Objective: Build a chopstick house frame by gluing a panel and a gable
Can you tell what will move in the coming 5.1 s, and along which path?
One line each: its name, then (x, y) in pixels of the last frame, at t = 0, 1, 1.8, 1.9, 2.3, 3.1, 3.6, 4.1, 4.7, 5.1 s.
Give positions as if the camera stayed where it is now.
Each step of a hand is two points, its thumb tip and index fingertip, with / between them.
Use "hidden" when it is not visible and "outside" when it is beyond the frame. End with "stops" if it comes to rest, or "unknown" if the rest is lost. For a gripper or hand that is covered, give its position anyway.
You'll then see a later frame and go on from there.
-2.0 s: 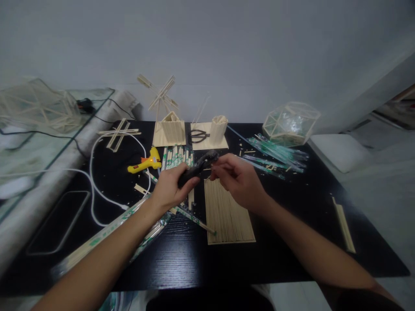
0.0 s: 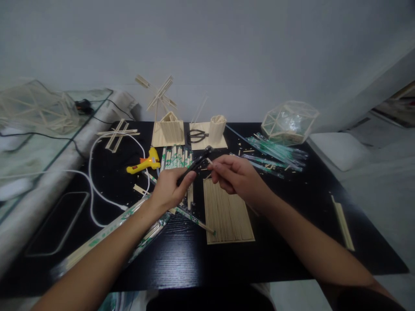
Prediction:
black cutting pliers: (193, 167) (194, 167) (189, 162) (186, 157) (188, 164) (176, 153) (163, 148) (182, 158) (184, 164) (187, 163)
bare wooden chopstick: (234, 187) (237, 191) (235, 191) (235, 191) (245, 187) (226, 153) (203, 177) (201, 188) (231, 158) (245, 147)
left hand: (196, 172)/(182, 187) (197, 174)/(184, 175) (191, 166)/(181, 182) (187, 162)/(180, 180) (194, 168)/(182, 168) (187, 162)/(185, 174) (181, 156)/(174, 169) (195, 170)/(187, 179) (191, 169)/(188, 174) (194, 171)/(190, 176)
right hand: (211, 163)/(209, 170) (212, 161)/(216, 174) (210, 163)/(207, 170) (210, 164)/(205, 167) (231, 148)/(228, 144) (249, 131)/(263, 136) (215, 195)/(214, 182) (202, 193)/(203, 195) (226, 163)/(228, 165) (237, 150)/(246, 144)

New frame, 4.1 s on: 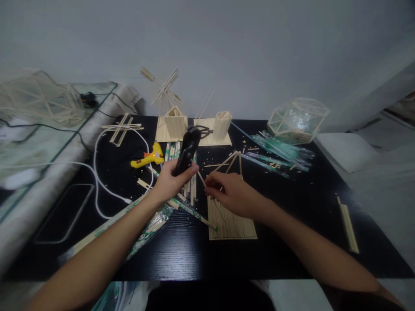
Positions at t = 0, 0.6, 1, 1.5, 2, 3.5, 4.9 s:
black cutting pliers: (186, 153) (188, 159) (191, 159) (191, 161) (191, 161) (192, 161) (236, 127)
bare wooden chopstick: (205, 184) (239, 154) (253, 143) (252, 160) (248, 159) (242, 164) (239, 162)
left hand: (200, 166)/(191, 174) (195, 165)/(191, 170) (198, 167)/(193, 172) (198, 168)/(193, 172) (197, 169)/(194, 171) (197, 171)/(196, 171) (239, 152)/(230, 146)
right hand: (206, 189)/(207, 191) (233, 159)/(235, 162) (244, 146)/(255, 141) (251, 152)/(252, 155) (246, 154)/(248, 157) (238, 158)/(240, 162) (241, 159)/(244, 162)

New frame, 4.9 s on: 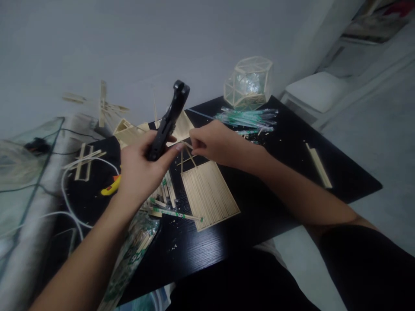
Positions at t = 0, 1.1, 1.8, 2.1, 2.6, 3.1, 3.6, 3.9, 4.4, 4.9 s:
black cutting pliers: (167, 124) (171, 123) (170, 127) (156, 151) (161, 157) (163, 156) (164, 157) (165, 157) (165, 157) (165, 153)
bare wooden chopstick: (191, 154) (191, 154) (195, 150) (195, 150) (195, 151) (196, 150) (196, 150) (197, 150) (197, 150) (200, 149)
left hand: (181, 146)/(173, 143) (181, 141)/(177, 139) (178, 143)/(174, 141) (160, 160)/(154, 152) (159, 165)/(149, 157) (164, 164)/(152, 157) (164, 165)/(154, 159) (164, 165)/(155, 158) stops

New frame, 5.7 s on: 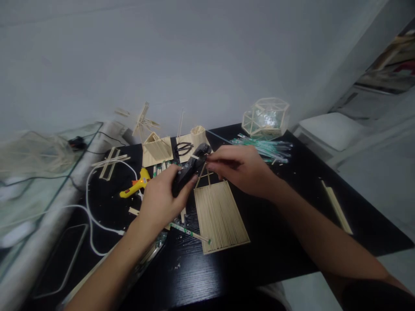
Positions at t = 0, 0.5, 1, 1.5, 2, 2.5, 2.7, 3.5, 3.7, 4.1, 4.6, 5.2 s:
black cutting pliers: (189, 168) (188, 168) (189, 166) (188, 166) (187, 166) (178, 174) (172, 173) (179, 174) stops
bare wooden chopstick: (224, 166) (222, 167) (221, 168) (220, 168) (214, 172) (214, 170) (213, 170) (214, 169) (214, 169) (214, 170) (214, 170) (212, 175)
left hand: (194, 177)/(183, 182) (189, 177)/(186, 182) (186, 176)/(185, 181) (188, 174)/(180, 190) (187, 173)/(178, 194) (177, 178)/(169, 192) (175, 179)/(170, 183) (181, 183)/(174, 174) (184, 183)/(175, 174) (185, 183)/(176, 177) (185, 184)/(176, 179) (181, 180)/(173, 180)
right hand: (207, 165)/(203, 165) (205, 166)/(199, 164) (205, 166)/(199, 164) (203, 165)/(199, 167) (200, 168)/(198, 170) (202, 165)/(197, 167) (204, 165)/(195, 162) (202, 170)/(193, 168) (201, 170)/(193, 169) (202, 171)/(198, 176) (203, 170)/(202, 179) (202, 169)/(198, 171)

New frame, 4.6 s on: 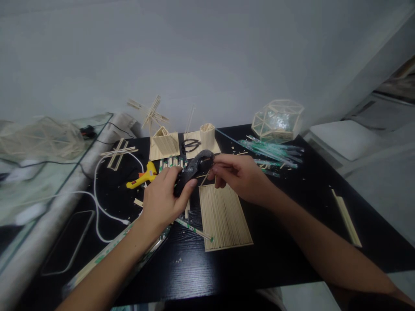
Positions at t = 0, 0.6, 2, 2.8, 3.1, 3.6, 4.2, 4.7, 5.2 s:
black cutting pliers: (189, 170) (187, 170) (183, 178) hidden hidden (171, 178) stops
left hand: (194, 180)/(184, 174) (189, 176)/(180, 176) (188, 178)/(185, 170) (217, 164)/(218, 161) stops
right hand: (213, 168)/(212, 176) (212, 166)/(207, 168) (223, 166)/(225, 169) (222, 166)/(223, 168) (221, 167)/(223, 169) (219, 166)/(223, 168) stops

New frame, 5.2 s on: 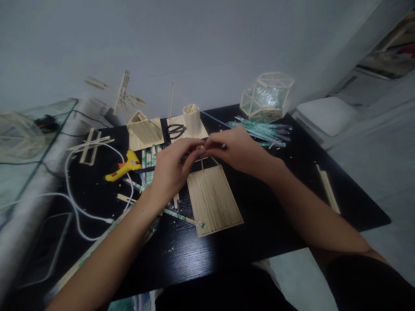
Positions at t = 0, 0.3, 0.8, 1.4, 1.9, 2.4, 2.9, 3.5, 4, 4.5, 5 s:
left hand: (201, 150)/(204, 145) (202, 150)/(204, 146) (201, 150)/(204, 146) (201, 151)/(203, 145) (201, 150)/(202, 145) (201, 151)/(203, 146) (201, 150)/(203, 146) (201, 151)/(203, 146) (201, 152)/(200, 143) (199, 149)/(200, 144) (193, 147)/(195, 143)

